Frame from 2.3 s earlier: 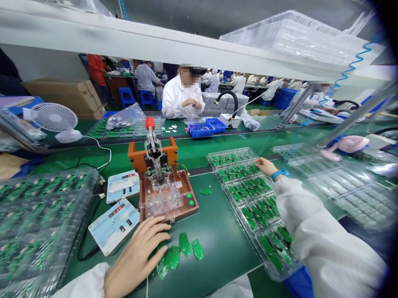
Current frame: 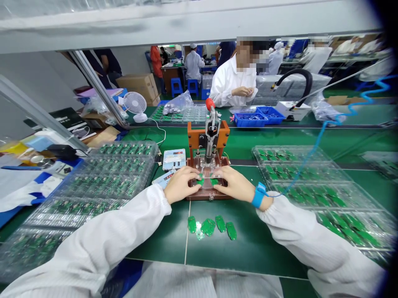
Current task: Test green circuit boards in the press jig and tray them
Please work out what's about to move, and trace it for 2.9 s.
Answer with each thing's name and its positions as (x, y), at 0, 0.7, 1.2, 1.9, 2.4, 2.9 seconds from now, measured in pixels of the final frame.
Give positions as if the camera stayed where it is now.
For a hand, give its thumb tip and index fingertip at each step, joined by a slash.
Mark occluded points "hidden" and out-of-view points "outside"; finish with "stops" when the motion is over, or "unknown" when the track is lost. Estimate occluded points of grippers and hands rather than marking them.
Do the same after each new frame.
red-handled press lever: (210, 104) (210, 104) (210, 104) (213, 119) (211, 148) (211, 151)
left hand: (199, 185)/(201, 181) (196, 184)/(198, 179) (174, 166)/(177, 165) (176, 170)/(179, 169) (174, 170)/(178, 168) (180, 181)/(178, 164)
right hand: (215, 185)/(211, 178) (215, 185)/(211, 179) (235, 147)/(231, 144) (219, 114)/(207, 94) (218, 166)/(206, 154) (209, 171)/(206, 160)

